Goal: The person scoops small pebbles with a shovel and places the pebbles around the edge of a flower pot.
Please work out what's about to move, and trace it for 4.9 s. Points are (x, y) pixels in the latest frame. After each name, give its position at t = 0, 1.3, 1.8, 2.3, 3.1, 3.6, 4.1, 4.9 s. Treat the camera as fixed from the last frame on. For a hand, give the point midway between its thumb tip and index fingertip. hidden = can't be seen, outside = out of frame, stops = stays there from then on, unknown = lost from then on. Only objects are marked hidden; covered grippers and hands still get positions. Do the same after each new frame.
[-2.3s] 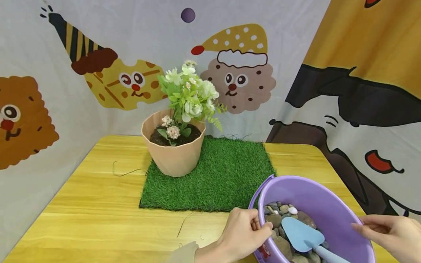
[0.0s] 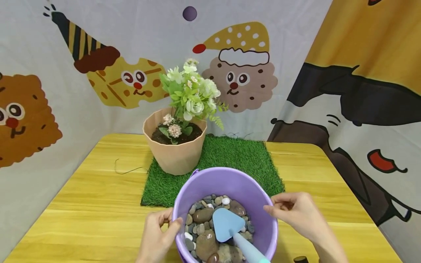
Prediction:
purple plastic bucket: (224, 218) (215, 218) stops
peach flower pot with flowers: (176, 143) (176, 143) (176, 144) (176, 144) (207, 137) (221, 144) stops
left hand: (181, 228) (144, 141) (147, 132) (144, 130) (173, 125) (191, 132) (192, 134) (195, 168)
right hand: (268, 209) (229, 146) (205, 133) (205, 134) (239, 130) (256, 139) (253, 140) (235, 205)

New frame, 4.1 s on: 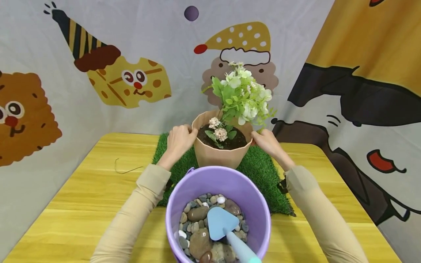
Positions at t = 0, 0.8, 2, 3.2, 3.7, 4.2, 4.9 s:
light blue shovel: (226, 227) (226, 227) (225, 222) (229, 198) (218, 197) (219, 208) (210, 213)
oval brown stone: (197, 213) (197, 213) (197, 213) (197, 213) (197, 213) (190, 218) (190, 219)
left hand: (194, 133) (198, 166) (195, 173) (184, 184) stops
right hand: (254, 139) (239, 202) (247, 232) (249, 195) (238, 197) (242, 204) (234, 211)

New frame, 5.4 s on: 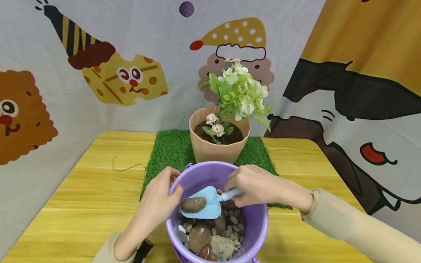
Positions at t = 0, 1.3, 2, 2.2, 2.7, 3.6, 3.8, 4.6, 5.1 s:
light blue shovel: (212, 201) (239, 152) (233, 134) (230, 135) (226, 136) (235, 128) (235, 129) (227, 175) (222, 190)
oval brown stone: (193, 205) (223, 148) (220, 132) (216, 133) (212, 141) hidden hidden hidden hidden
right hand: (234, 199) (261, 152) (253, 135) (248, 135) (247, 134) (255, 130) (258, 132) (254, 169) (242, 183)

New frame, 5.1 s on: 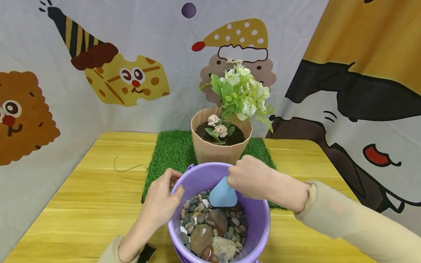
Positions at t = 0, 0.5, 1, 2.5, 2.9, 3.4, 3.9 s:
light blue shovel: (224, 191) (217, 190) (215, 197) (208, 208) (207, 206) (215, 205) (221, 197)
scoopful of small grey pebbles: hidden hidden hidden (189, 216) (185, 215) (192, 214) (198, 203)
right hand: (244, 185) (235, 183) (233, 194) (231, 204) (229, 201) (237, 200) (244, 192)

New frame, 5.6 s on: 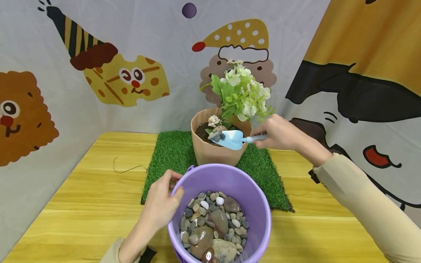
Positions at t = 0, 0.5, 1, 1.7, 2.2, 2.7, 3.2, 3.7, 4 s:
light blue shovel: (236, 140) (230, 139) (225, 139) (223, 137) (222, 134) (226, 131) (234, 137) (232, 177) (234, 191)
scoopful of small grey pebbles: (217, 137) (213, 136) (210, 138) (209, 137) (203, 138) stops
right hand: (255, 142) (246, 139) (245, 140) (240, 131) (238, 130) (242, 129) (258, 139) (263, 173) (258, 185)

